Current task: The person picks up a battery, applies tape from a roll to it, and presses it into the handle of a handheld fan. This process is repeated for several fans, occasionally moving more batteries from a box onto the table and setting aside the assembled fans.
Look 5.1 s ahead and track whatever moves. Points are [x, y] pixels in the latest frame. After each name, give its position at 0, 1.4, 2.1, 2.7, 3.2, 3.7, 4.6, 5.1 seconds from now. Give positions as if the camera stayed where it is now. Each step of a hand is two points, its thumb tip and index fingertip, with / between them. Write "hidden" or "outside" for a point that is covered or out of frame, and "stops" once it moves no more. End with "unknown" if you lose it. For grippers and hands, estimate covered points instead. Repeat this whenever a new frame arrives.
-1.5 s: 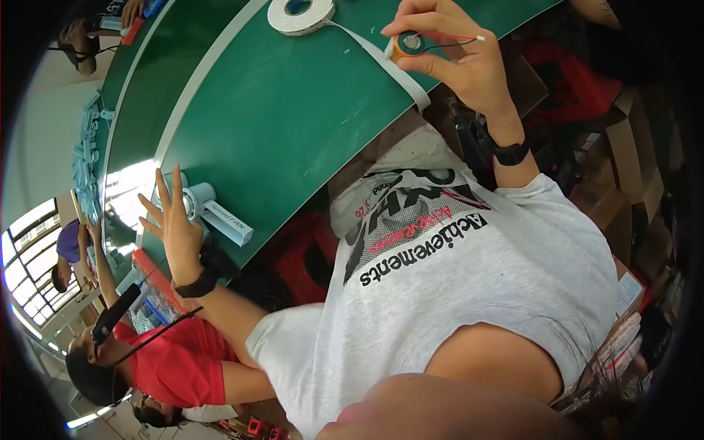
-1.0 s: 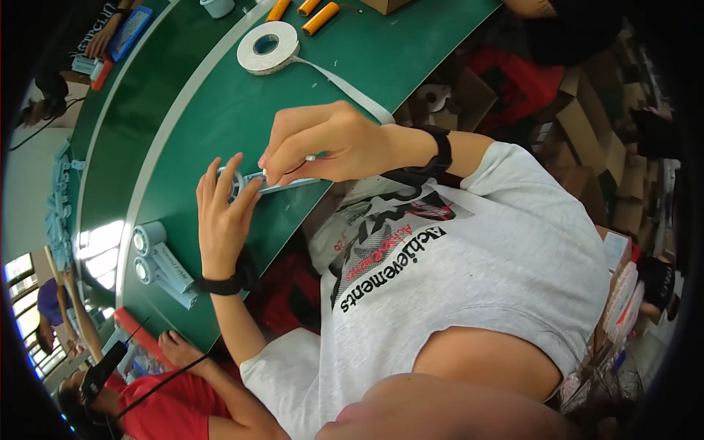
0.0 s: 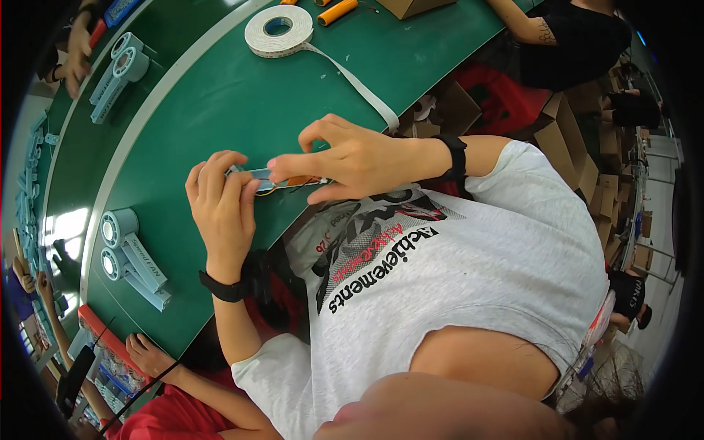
white tape roll: [278, 31] [278, 31] [278, 31] [278, 31] [256, 56] [275, 84] [316, 70] [351, 84]
orange battery: [338, 11] [338, 11] [315, 36] [360, 71] [315, 134] [301, 86] [315, 61] [362, 39]
light blue handheld fan: [260, 180] [247, 180] outside stops
light blue handheld fan: [122, 78] [122, 78] [160, 26] [152, 170] [211, 144] stops
light blue handheld fan: [114, 62] [114, 62] [156, 9] [129, 147] [158, 143] stops
left hand: [258, 188]/[245, 184] [221, 218]/[219, 171] [149, 58]/[132, 23] [161, 190]/[114, 177] [237, 51]/[236, 27] [220, 93]/[215, 53] [260, 84]/[249, 42] [238, 103]/[245, 38]
right hand: [315, 190]/[278, 177] [287, 232]/[244, 187] [315, 41]/[301, 26] [339, 89]/[335, 75] [318, 143]/[313, 128] [292, 60]/[278, 68] [336, 22]/[313, 24] [379, 24]/[375, 16]

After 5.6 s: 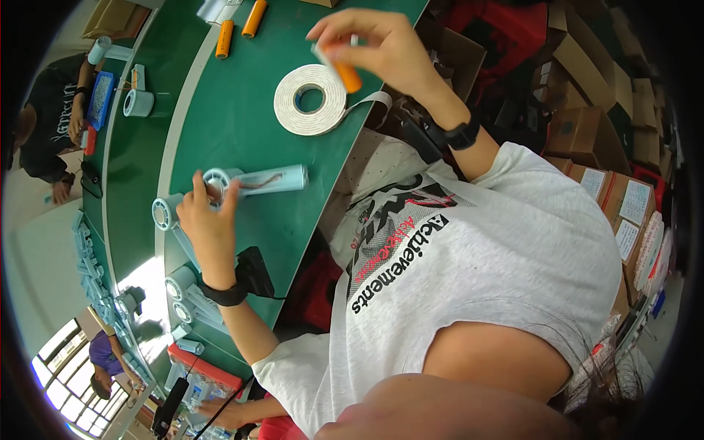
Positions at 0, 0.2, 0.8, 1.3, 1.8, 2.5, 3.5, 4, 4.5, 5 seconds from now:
white tape roll: [310, 100] [310, 100] [310, 100] [310, 100] [310, 100] [310, 100] [246, 139] [283, 124] [281, 130] [281, 130]
orange battery: [343, 70] [282, 158] [265, 173] [258, 179] [270, 148] [177, 53] stops
orange battery: [254, 18] [254, 18] [254, 18] [254, 18] [254, 18] [270, 20] [247, 87] [314, 3] [302, 148] [263, 182]
light blue handheld fan: [251, 183] [255, 169] [232, 202] [243, 187] [256, 163] [202, 9] stops
light blue handheld fan: [175, 222] [175, 222] [175, 222] [175, 222] [175, 222] [175, 222] [175, 222] [175, 222] [244, 197] [225, 223]
left hand: [235, 204]/[205, 183] [258, 197]/[239, 171] [248, 168]/[242, 169] [243, 170]/[242, 167] [237, 188]/[236, 154] [282, 107]/[271, 85] [220, 147]/[199, 121] [263, 123]/[231, 89] [232, 206]/[205, 195] [255, 198]/[244, 198]
right hand: [332, 44]/[326, 30] [307, 126]/[295, 120] [307, 172]/[283, 169] [324, 197]/[254, 180] [295, 169]/[255, 146] [254, 28]/[249, 23] [218, 113]/[221, 118] outside [296, 145]/[283, 134] [275, 195]/[260, 201]

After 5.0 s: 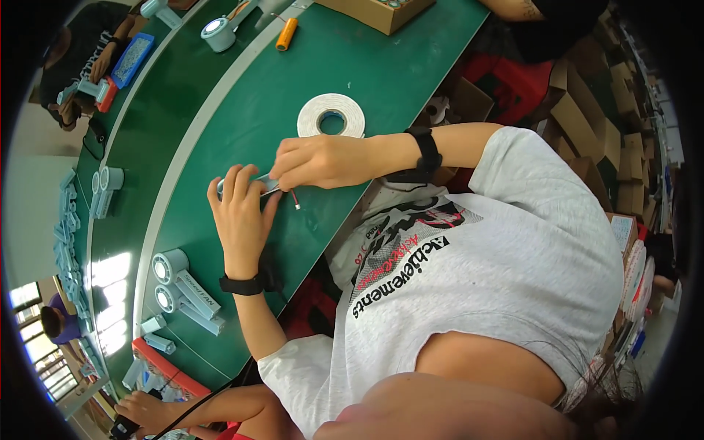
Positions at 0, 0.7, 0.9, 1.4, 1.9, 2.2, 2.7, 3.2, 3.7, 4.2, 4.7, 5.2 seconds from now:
white tape roll: [331, 119] [331, 119] [331, 119] [331, 119] [285, 116] [228, 152] [289, 132] [330, 126] stops
orange battery: [324, 147] [264, 180] [270, 146] [269, 84] [274, 16] [274, 16] [274, 16] [274, 16] [274, 16] [274, 16] hidden hidden
orange battery: [286, 34] [286, 34] [286, 34] [308, 68] [334, 111] [364, 119] [309, 82] [431, 107] [444, 131] [368, 199] [341, 195] [327, 197]
light blue handheld fan: [257, 187] [247, 190] [248, 155] [201, 58] [258, 33] [258, 33] [258, 33] [258, 33] [258, 33] [258, 33] [258, 33] hidden
light blue handheld fan: [109, 188] [109, 188] [109, 188] [109, 188] [109, 188] [109, 188] [109, 188] [109, 188] [156, 115] [241, 202] [300, 222] [296, 217]
light blue handheld fan: [97, 192] [97, 192] [97, 192] [97, 192] [97, 192] [97, 192] [97, 192] [117, 152] [128, 133] [204, 194] [217, 233] [217, 233]
left hand: [266, 190]/[256, 186] [246, 200]/[227, 174] [209, 193]/[211, 152] [209, 75]/[190, 58] [245, 117]/[235, 96] [198, 156]/[182, 131] [243, 139]/[248, 98] [182, 105]/[158, 66] [153, 146]/[130, 142] [231, 211]/[203, 176] [264, 214]/[262, 187] [291, 207]/[288, 198]
right hand: [296, 187]/[281, 188] [298, 195]/[258, 167] [314, 168]/[273, 164] [261, 34]/[261, 35] [312, 138]/[320, 133] [339, 149]/[337, 141] [289, 55]/[271, 70] [424, 111]/[417, 90] [442, 142]/[449, 115] [351, 194]/[343, 165] [327, 188]/[314, 165] [332, 218]/[317, 223]

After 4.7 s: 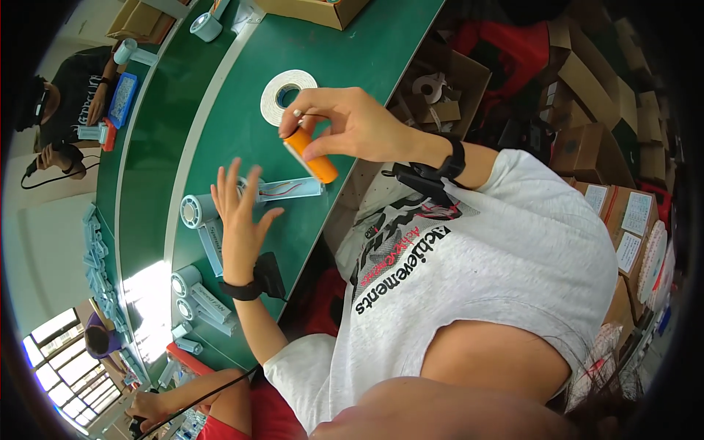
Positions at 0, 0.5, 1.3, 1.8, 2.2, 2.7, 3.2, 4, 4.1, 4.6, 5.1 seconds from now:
white tape roll: [288, 97] [288, 97] [288, 97] [288, 97] [288, 97] [288, 97] [288, 97] [220, 166] [215, 168] [230, 177] [259, 134]
orange battery: [311, 155] [308, 165] [304, 176] [191, 75] [173, 79] [205, 26] [205, 26] [205, 26] [205, 26] [205, 26] hidden
light blue handheld fan: [273, 190] [274, 186] [282, 178] [182, 92] [169, 98] [202, 42] stops
bunch of orange batteries: hidden hidden hidden hidden hidden outside [285, 39] stops
orange battery: hidden hidden hidden hidden hidden hidden hidden [303, 156] [302, 159] [292, 123] [280, 88]
left hand: [265, 202]/[256, 175] [289, 189]/[284, 180] [276, 183]/[268, 173] [169, 129]/[158, 111] [165, 147]/[147, 132] [190, 242]/[173, 229] [284, 127]/[267, 111] [209, 163]/[206, 158] [204, 166]/[200, 162] [207, 184]/[194, 158] [242, 147]/[242, 110]
right hand: [306, 157]/[286, 135] [326, 190]/[309, 197] [348, 203]/[313, 171] [344, 0]/outside [292, 3]/outside outside [262, 27]/[253, 17] [297, 173]/[291, 160] [296, 181]/[290, 166] [274, 124]/[277, 126] [273, 51]/[254, 67]

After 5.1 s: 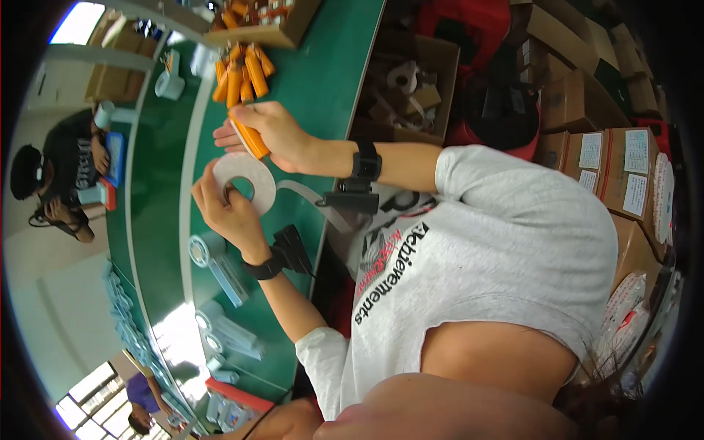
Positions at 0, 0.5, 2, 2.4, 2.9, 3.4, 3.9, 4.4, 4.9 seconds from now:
white tape roll: [242, 185] [271, 169] stops
light blue handheld fan: [217, 264] [217, 264] [249, 247] [252, 248] [256, 248] [263, 251] [259, 249] [162, 204] [159, 186]
orange battery: [250, 135] [338, 73] hidden [266, 246] [266, 244] [271, 247] [271, 244] [158, 191] [158, 167]
orange battery: hidden hidden hidden hidden hidden hidden hidden [299, 62] [254, 115]
left hand: [232, 195]/[222, 162] [221, 263]/[188, 226] [231, 244]/[234, 244] [229, 246]/[234, 245] [260, 263]/[249, 239] [280, 248]/[264, 240] [256, 265]/[247, 244] [158, 206]/[153, 205] [240, 167]/[228, 146]
right hand: [233, 102]/[221, 120] [333, 84]/[311, 70] [281, 252]/[262, 249] [295, 257]/[256, 245] [297, 253]/[275, 228] [293, 154]/[282, 149] [275, 97]/[272, 88] [307, 63]/[279, 36] [257, 84]/[245, 81]

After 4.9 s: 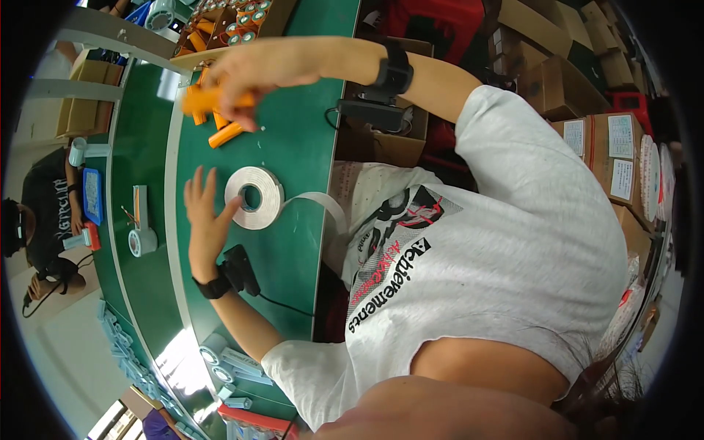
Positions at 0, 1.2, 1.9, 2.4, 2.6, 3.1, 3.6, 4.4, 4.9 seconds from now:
white tape roll: [254, 198] [254, 198] [254, 198] [198, 270] [187, 300] [202, 289] [225, 273] [215, 247] [250, 219]
light blue handheld fan: [141, 227] [138, 185] [135, 165] stops
orange battery: [136, 207] [134, 174] [137, 143] [137, 143] [137, 143] [137, 143] hidden hidden hidden
orange battery: [215, 100] [290, 89] [172, 11] [274, 228] [292, 217] [262, 192] [265, 197] [215, 184] [284, 124]
left hand: [220, 195]/[204, 174] [148, 190]/[140, 183] [151, 205]/[140, 183] [184, 267]/[165, 257] [181, 294]/[165, 288] [193, 288]/[177, 281] [212, 272]/[191, 262] [218, 240]/[192, 223] [221, 347]/[189, 335]
right hand: [227, 114]/[214, 108] [280, 104]/[284, 94] [178, 52]/[179, 35] [277, 255]/[277, 235] [292, 242]/[288, 232] [251, 210]/[243, 210] [230, 193]/[251, 214] [202, 129]/[190, 149] [278, 131]/[266, 120]

